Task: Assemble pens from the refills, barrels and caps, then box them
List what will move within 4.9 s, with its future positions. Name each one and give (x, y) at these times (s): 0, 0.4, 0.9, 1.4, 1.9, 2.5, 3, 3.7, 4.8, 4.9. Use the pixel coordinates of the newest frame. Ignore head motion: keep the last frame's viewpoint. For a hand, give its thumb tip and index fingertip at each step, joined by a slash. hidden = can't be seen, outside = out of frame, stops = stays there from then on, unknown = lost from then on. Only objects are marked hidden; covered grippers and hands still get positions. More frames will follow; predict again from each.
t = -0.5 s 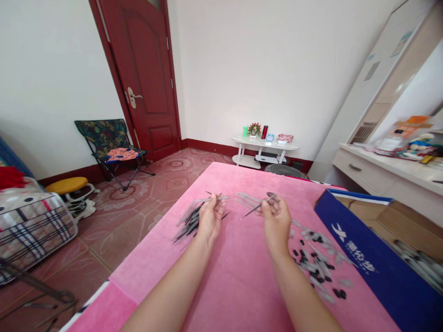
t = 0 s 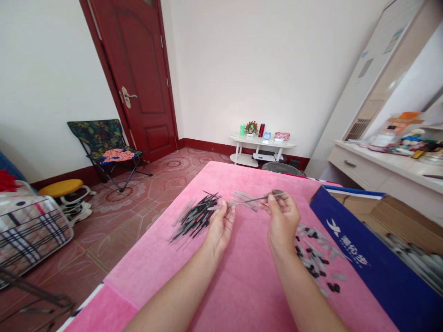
translucent pen barrel: (222, 207) (228, 211) (231, 211) (230, 211) (231, 212) (233, 213) (233, 215) (234, 215) stops
black pen refill: (258, 199) (255, 202) (243, 208) hidden hidden hidden hidden hidden hidden hidden
left hand: (227, 203)/(226, 203) (233, 209)/(232, 207) (233, 211)/(232, 209) (233, 212)/(232, 210) (233, 212)/(233, 210) (235, 213)/(235, 212) (237, 214)/(237, 212) (237, 215)/(237, 213) stops
right hand: (272, 197)/(274, 194) (266, 200)/(266, 199) (251, 206)/(249, 206) (319, 219)/(312, 213) (310, 234)/(304, 229) (291, 222)/(285, 219) (326, 290)/(312, 280) (277, 227)/(273, 225) (300, 249)/(296, 247) (288, 239)/(288, 238)

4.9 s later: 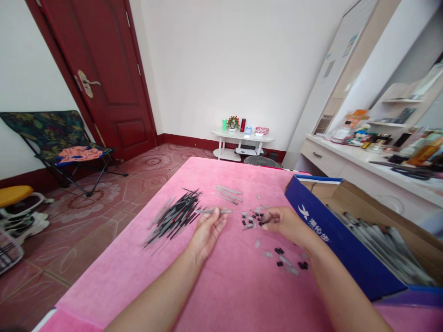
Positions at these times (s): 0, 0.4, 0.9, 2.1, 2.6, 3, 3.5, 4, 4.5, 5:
small black end plug: (261, 223) (244, 216) (242, 214) (239, 217) stops
left hand: (219, 211)/(219, 210) (220, 212)/(222, 211) (221, 212)/(222, 211) (225, 215)/(226, 212) stops
right hand: (264, 228)/(264, 226) (247, 221)/(243, 210) (245, 216)/(244, 213) (241, 219)/(241, 217) (243, 215)/(242, 226) (241, 215)/(242, 224) (242, 215)/(242, 224) (242, 214)/(242, 226) (241, 215)/(242, 227) (244, 213)/(244, 227)

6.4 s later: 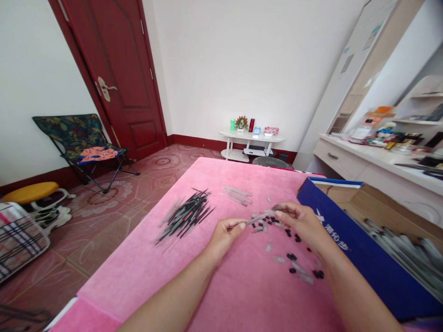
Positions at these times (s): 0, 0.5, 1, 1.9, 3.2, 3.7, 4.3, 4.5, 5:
clear pen cap: (271, 213) (266, 217) (262, 226) (262, 227) hidden hidden hidden hidden hidden
translucent pen barrel: hidden hidden hidden hidden hidden (238, 199) (220, 210) (192, 194) (184, 190)
left hand: (247, 224)/(250, 222) (246, 228)/(250, 225) (244, 232)/(254, 225) (249, 230)/(251, 232) (243, 221)/(248, 230) (238, 218)/(244, 223) (220, 206)/(226, 208) (198, 192)/(205, 193) (185, 185)/(188, 186)
right hand: (276, 212)/(272, 211) (267, 218)/(265, 221) (265, 219)/(271, 232) (264, 220)/(272, 233) (328, 216)/(332, 217) (252, 202)/(250, 201) (235, 218)/(233, 215) (220, 222)/(215, 218) (208, 218)/(202, 220)

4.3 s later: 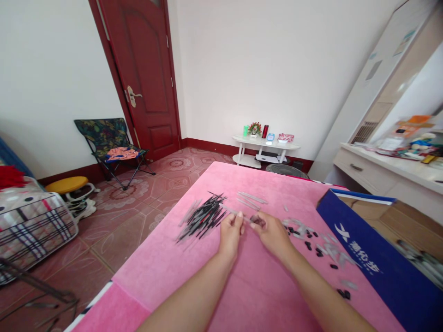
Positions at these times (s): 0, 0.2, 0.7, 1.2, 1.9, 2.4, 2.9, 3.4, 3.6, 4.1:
translucent pen barrel: (239, 216) (215, 198) (207, 193) (232, 208) (235, 215) (239, 216) (239, 216) (240, 217) stops
black pen refill: hidden (224, 219) (219, 213) (274, 206) hidden hidden hidden hidden hidden hidden
small black end plug: hidden hidden hidden hidden hidden hidden hidden hidden (280, 232) (275, 225)
left hand: (241, 212)/(246, 214) (221, 196)/(226, 197) (208, 189)/(211, 190) (235, 205)/(236, 208) (238, 213)/(240, 215) (239, 214)/(241, 216) (239, 215)/(242, 216) (240, 215)/(243, 217) (240, 215)/(242, 217) (246, 217)/(247, 218)
right hand: (254, 225)/(252, 221) (238, 227)/(233, 222) (227, 223)/(221, 223) (284, 207)/(283, 205) (285, 209)/(282, 203) (309, 234)/(305, 233) (299, 236)/(295, 232) (285, 234)/(282, 235) (284, 235)/(282, 234) (277, 226)/(277, 224)

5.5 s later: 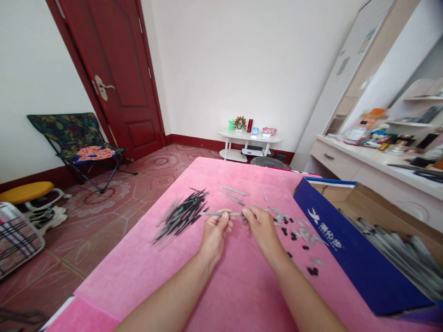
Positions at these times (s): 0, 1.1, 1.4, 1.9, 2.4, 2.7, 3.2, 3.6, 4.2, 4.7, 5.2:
small black end plug: (242, 214) (242, 215) (238, 212) (234, 209) (236, 211) (238, 213) (238, 213) stops
left hand: (229, 214)/(231, 211) (227, 213)/(230, 210) (224, 211)/(227, 210) (221, 209)/(224, 209) (221, 210)/(225, 210) (225, 212)/(228, 213) stops
right hand: (245, 209)/(244, 221) (249, 207)/(250, 225) (254, 225)/(251, 223) (252, 214)/(252, 215) (253, 211)/(252, 210) (238, 226)/(240, 226) (243, 214)/(240, 209) (243, 220)/(240, 217) (243, 218)/(244, 225) (298, 220)/(292, 216) (294, 220)/(291, 220)

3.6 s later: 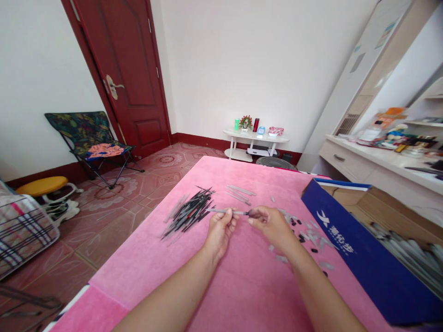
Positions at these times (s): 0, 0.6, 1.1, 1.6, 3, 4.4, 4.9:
translucent pen barrel: (230, 212) (229, 213) (231, 213) (230, 213) (248, 223) stops
small black end plug: (247, 213) (248, 217) (249, 218) (247, 216) hidden (231, 229) hidden
clear pen cap: hidden hidden hidden (301, 221) (269, 212) (267, 217) (264, 223)
left hand: (232, 210)/(236, 211) (235, 212)/(238, 212) (235, 211)/(238, 212) (234, 211)/(237, 211) (249, 222)/(255, 226) (248, 224)/(253, 226) (247, 230)/(251, 233)
right hand: (251, 219)/(248, 216) (250, 217)/(252, 225) (307, 221)/(300, 217) (302, 222)/(299, 222) (274, 209)/(271, 206) (268, 214)/(267, 215) (264, 220)/(268, 225)

